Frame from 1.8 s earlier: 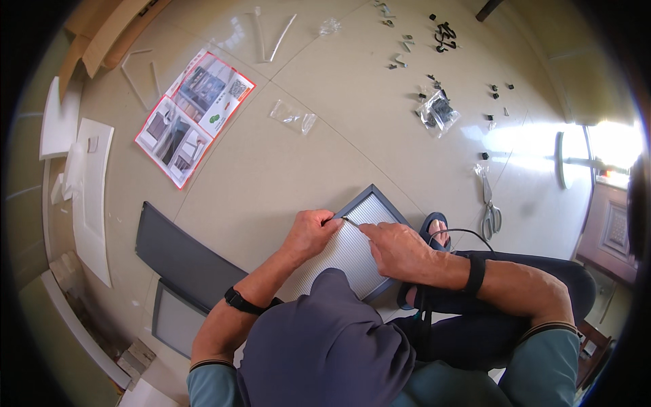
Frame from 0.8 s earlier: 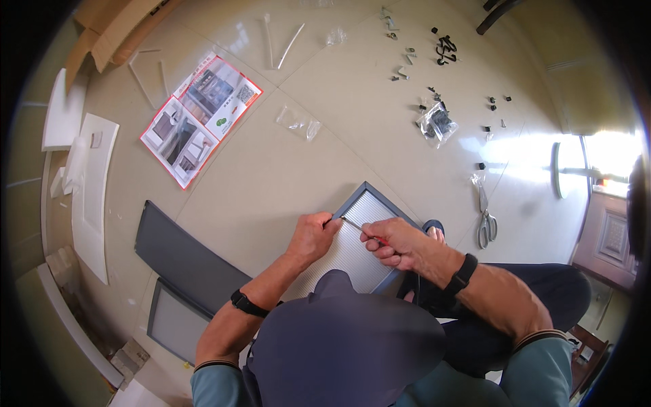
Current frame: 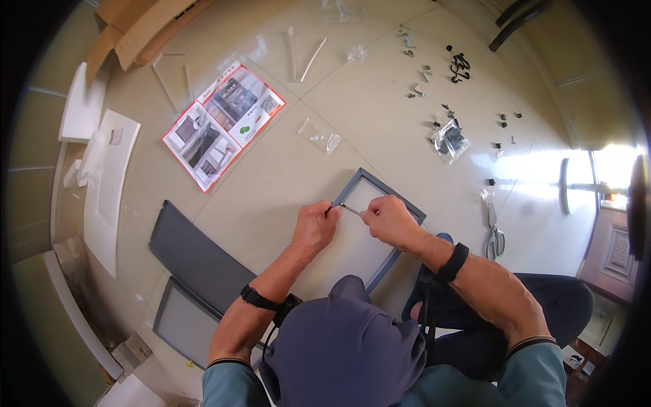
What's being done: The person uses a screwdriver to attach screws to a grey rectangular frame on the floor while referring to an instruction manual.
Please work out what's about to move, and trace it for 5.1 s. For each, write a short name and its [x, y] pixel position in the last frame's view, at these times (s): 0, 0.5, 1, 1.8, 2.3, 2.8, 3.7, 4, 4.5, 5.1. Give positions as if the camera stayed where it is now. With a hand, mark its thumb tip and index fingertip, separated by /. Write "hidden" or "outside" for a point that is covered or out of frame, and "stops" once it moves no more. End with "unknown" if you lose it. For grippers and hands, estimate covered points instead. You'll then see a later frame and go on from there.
grey-framed ribbed translucent door panel: [344, 249] [342, 246] [341, 244] [342, 244] [342, 240] [344, 237] [343, 238] [329, 231] [327, 228] [316, 236]
red-handled screwdriver: [364, 215] [357, 207] [355, 209] [367, 209] [358, 196] [357, 196] [357, 202] [361, 193] [398, 192] [398, 188]
left hand: [337, 207]/[329, 215] [333, 201]/[325, 210] [331, 197]/[323, 207] [334, 197]/[327, 204] [330, 194]/[324, 202] [331, 190]/[323, 201] [330, 189]/[323, 199] [319, 187]/[312, 195] [315, 188]/[311, 186] [263, 222]/[260, 231]
right hand: [365, 216]/[369, 218] [363, 219]/[363, 211] [347, 210]/[354, 211] [356, 192]/[358, 206] [363, 205]/[363, 196] [357, 197]/[359, 205] [350, 197]/[352, 204] [358, 189]/[367, 195] [382, 196]/[391, 199] [386, 192]/[400, 201]

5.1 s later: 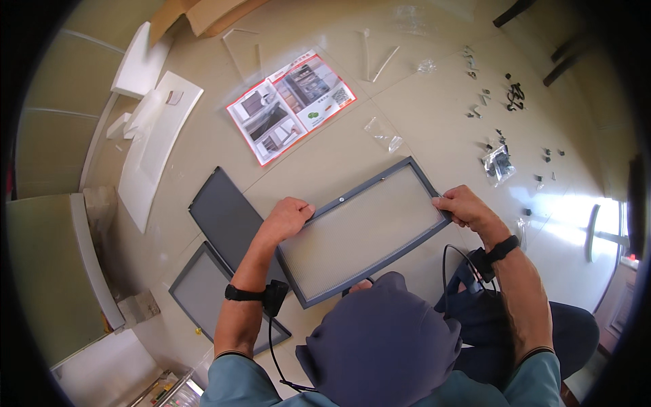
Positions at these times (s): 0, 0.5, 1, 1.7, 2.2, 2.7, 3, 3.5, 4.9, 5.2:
grey-framed ribbed translucent door panel: [361, 230] [372, 228] [380, 212] [393, 201] [395, 196] [395, 195] [391, 199] [385, 197] stops
red-handled screwdriver: [446, 199] hidden hidden [496, 117] [481, 79] [475, 75] [487, 84] [399, 163] [362, 232] [354, 239]
left hand: [312, 207]/[306, 215] [317, 205]/[319, 213] [310, 218]/[314, 207] [314, 214]/[307, 206] [315, 218]/[308, 210] [316, 218]/[309, 211] [316, 217]/[310, 211] [298, 198]/[297, 195] [351, 252]/[362, 257] [344, 251]/[355, 257]
right hand: [433, 200]/[445, 212] [450, 193]/[463, 204] [453, 189]/[463, 202] [488, 128]/[488, 136] [475, 81]/[475, 81] [471, 77]/[472, 79] [477, 87]/[477, 94] [390, 176]/[391, 184] [358, 252]/[361, 251] [351, 250]/[355, 248]

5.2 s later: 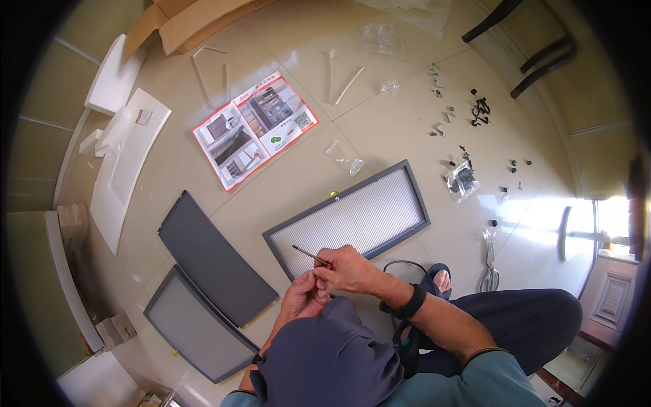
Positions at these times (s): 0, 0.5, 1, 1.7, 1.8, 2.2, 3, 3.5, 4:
grey-framed ribbed translucent door panel: [349, 220] [349, 220] [349, 220] [347, 226] [348, 227] [349, 241] [347, 255] stops
red-handled screwdriver: [319, 260] [322, 266] [318, 259] [339, 234] [343, 227] [330, 227] [302, 231] [298, 222] [310, 214]
left hand: [310, 272]/[321, 277] [312, 268]/[321, 278] [314, 262]/[327, 271] [278, 229]/[269, 224] [281, 228]/[276, 223] [282, 221]/[283, 219] [293, 231]/[296, 231] [295, 229]/[299, 231] [306, 239]/[303, 234]
right hand: [317, 272]/[321, 269] [322, 271]/[327, 268] [322, 269]/[330, 265] [333, 242]/[334, 241] [335, 237]/[335, 235] [331, 234]/[337, 232] [308, 233]/[311, 230] [309, 228]/[309, 226] [313, 233]/[323, 220]

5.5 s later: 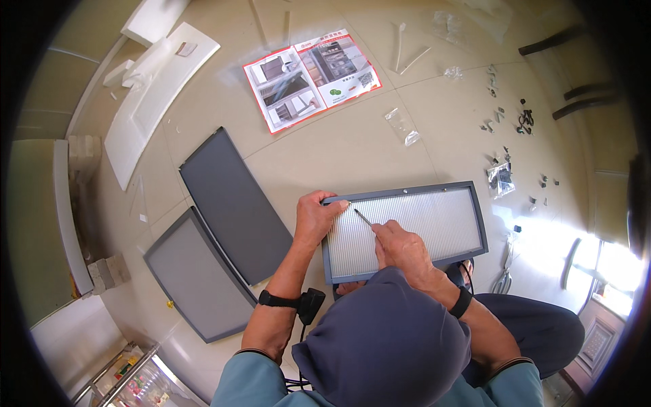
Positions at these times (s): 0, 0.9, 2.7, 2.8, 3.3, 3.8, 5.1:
grey-framed ribbed translucent door panel: [404, 232] [404, 231] [432, 208] [427, 203] [424, 193] [428, 183] [425, 173]
red-handled screwdriver: [372, 227] [367, 226] [390, 215] [387, 216] [385, 200] [394, 209] [388, 202]
left hand: [344, 204]/[337, 200] [342, 206]/[337, 202] [369, 198]/[361, 195] [366, 197]/[360, 195] [360, 185]/[357, 180] [362, 183]/[358, 178] [358, 179]/[355, 175]
right hand: [379, 243]/[376, 230] [374, 245]/[372, 227] [389, 219]/[388, 201] [391, 214]/[385, 209] [390, 216]/[391, 204] [392, 208]/[387, 212] [382, 189]/[380, 203]

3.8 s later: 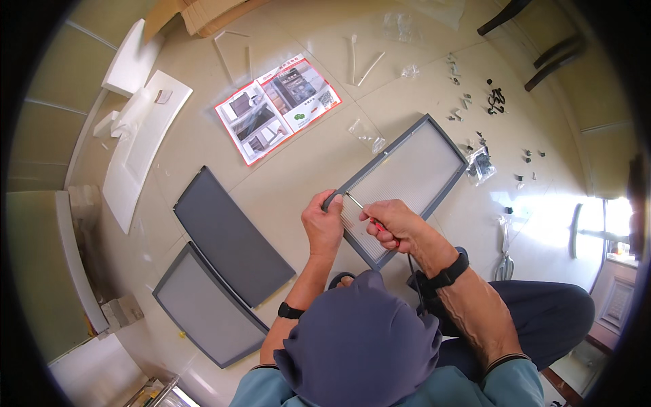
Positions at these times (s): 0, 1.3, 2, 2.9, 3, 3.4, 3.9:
grey-framed ribbed translucent door panel: [401, 184] [396, 175] [388, 177] [389, 178] [389, 178] [391, 179] [396, 182]
red-handled screwdriver: [370, 216] [362, 210] [365, 200] [346, 208] [346, 208] [348, 210] [353, 206]
left hand: [337, 196]/[333, 193] [332, 193]/[330, 190] [320, 196]/[319, 195] [319, 194]/[319, 194] [320, 194]/[320, 194] [320, 194]/[320, 194] [326, 195]/[327, 196]
right hand: [367, 215]/[364, 220] [354, 199]/[354, 212] [366, 208]/[360, 193] [349, 219]/[354, 216] [350, 219]/[354, 217] [353, 221]/[356, 218] [366, 221]/[361, 205]

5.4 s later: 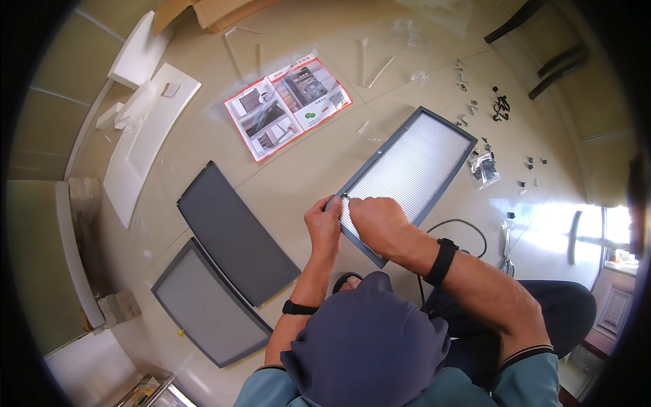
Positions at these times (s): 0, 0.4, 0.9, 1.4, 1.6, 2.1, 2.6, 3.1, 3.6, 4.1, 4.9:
grey-framed ribbed translucent door panel: [407, 181] [410, 181] [410, 182] [405, 193] [402, 199] [380, 215] [382, 220] [383, 222] [390, 218] [391, 221] [386, 244]
red-handled screwdriver: [356, 202] [362, 207] [360, 211] [372, 207] [404, 183] [465, 124] [475, 96] [469, 93] [441, 134] [434, 165] [396, 203]
left hand: [339, 197]/[340, 196] [342, 201]/[342, 198] [342, 203]/[342, 201] [335, 205]/[335, 205] [331, 203]/[331, 203] [313, 203]/[308, 200] [312, 213]/[307, 209] [312, 215]/[307, 212] [319, 209]/[317, 205] [375, 196]/[368, 191] [376, 206]/[364, 213]
right hand: [357, 218]/[361, 208] [363, 211]/[363, 222] [357, 221]/[359, 229] [376, 210]/[380, 226] [405, 187]/[408, 199] [461, 128]/[457, 136] [469, 98]/[470, 102] [467, 95]/[469, 98] [437, 137]/[438, 141] [428, 171]/[429, 175] [397, 209]/[403, 210]

